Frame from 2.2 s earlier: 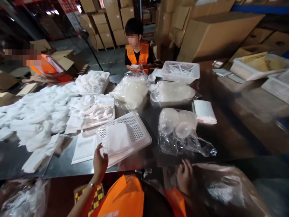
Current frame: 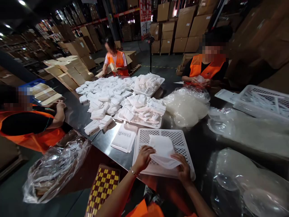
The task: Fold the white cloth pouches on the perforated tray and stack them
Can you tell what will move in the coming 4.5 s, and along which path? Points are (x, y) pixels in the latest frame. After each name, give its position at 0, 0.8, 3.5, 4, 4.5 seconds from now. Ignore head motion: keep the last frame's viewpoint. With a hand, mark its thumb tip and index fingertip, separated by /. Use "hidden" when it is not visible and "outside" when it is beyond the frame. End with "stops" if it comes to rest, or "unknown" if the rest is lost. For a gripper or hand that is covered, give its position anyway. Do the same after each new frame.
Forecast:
white cloth pouch: hidden hidden (126, 142) (137, 143) (150, 144)
left hand: (151, 157)/(157, 152) (149, 145)/(152, 151) (122, 135)/(124, 135) unknown
right hand: (177, 162)/(170, 157) (178, 154)/(175, 156) outside (251, 216)/(253, 211) (228, 212)/(230, 204)

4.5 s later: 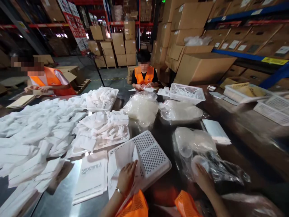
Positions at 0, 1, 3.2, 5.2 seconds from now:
white cloth pouch: (126, 162) (140, 160) (142, 154) (139, 151)
left hand: (130, 173)/(137, 162) (134, 164)/(140, 159) (142, 168)/(142, 169) (131, 167)/(128, 171)
right hand: (195, 173)/(193, 165) (195, 175)/(191, 171) unknown

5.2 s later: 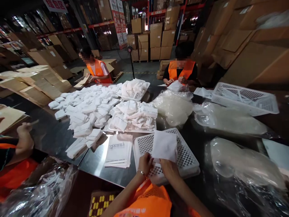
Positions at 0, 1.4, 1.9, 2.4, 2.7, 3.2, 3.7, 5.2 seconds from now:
white cloth pouch: (164, 148) (163, 154) (161, 153) (164, 152) (165, 153) (160, 159) (159, 161) (163, 151)
left hand: (154, 158)/(150, 160) (149, 161)/(148, 162) (142, 157)/(142, 154) (148, 152)/(154, 149) (154, 156)/(160, 154) (150, 162)/(156, 163) (149, 159)/(158, 158) (149, 144)/(150, 150)

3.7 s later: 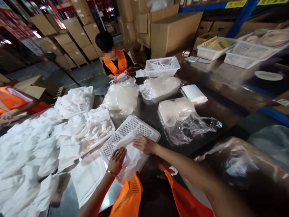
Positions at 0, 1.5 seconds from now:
white cloth pouch: (129, 152) (128, 141)
left hand: (121, 157)/(128, 150) (115, 145)/(119, 148)
right hand: (138, 147)/(132, 146) (136, 134)/(139, 138)

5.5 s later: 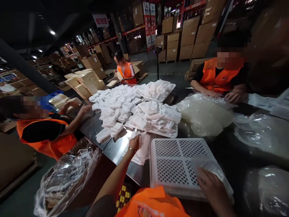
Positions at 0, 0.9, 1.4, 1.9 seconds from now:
white cloth pouch: (141, 148) (167, 152) (174, 150) (185, 151)
left hand: (141, 142)/(141, 138) (172, 160)/(174, 160) (181, 157)/(182, 157) (187, 151)/(188, 150)

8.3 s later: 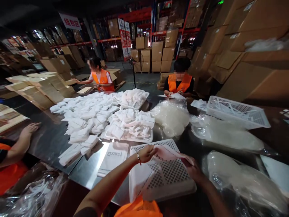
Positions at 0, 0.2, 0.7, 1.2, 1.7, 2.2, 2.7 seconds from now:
white cloth pouch: (168, 154) (166, 165) (164, 165) (165, 159) (164, 172) (160, 174) (154, 179)
white cloth pouch with black mark: (139, 175) (139, 175) (139, 175) (139, 175) (139, 175) (133, 166) (138, 165)
left hand: (158, 148)/(159, 155) (154, 168)/(159, 167) (153, 177)/(160, 170) (158, 167)/(156, 167) (154, 183)/(153, 184) (142, 188)/(145, 188) (140, 192)/(141, 195)
right hand: (181, 158)/(173, 156) (174, 176)/(166, 173) (177, 178)/(169, 168) unknown

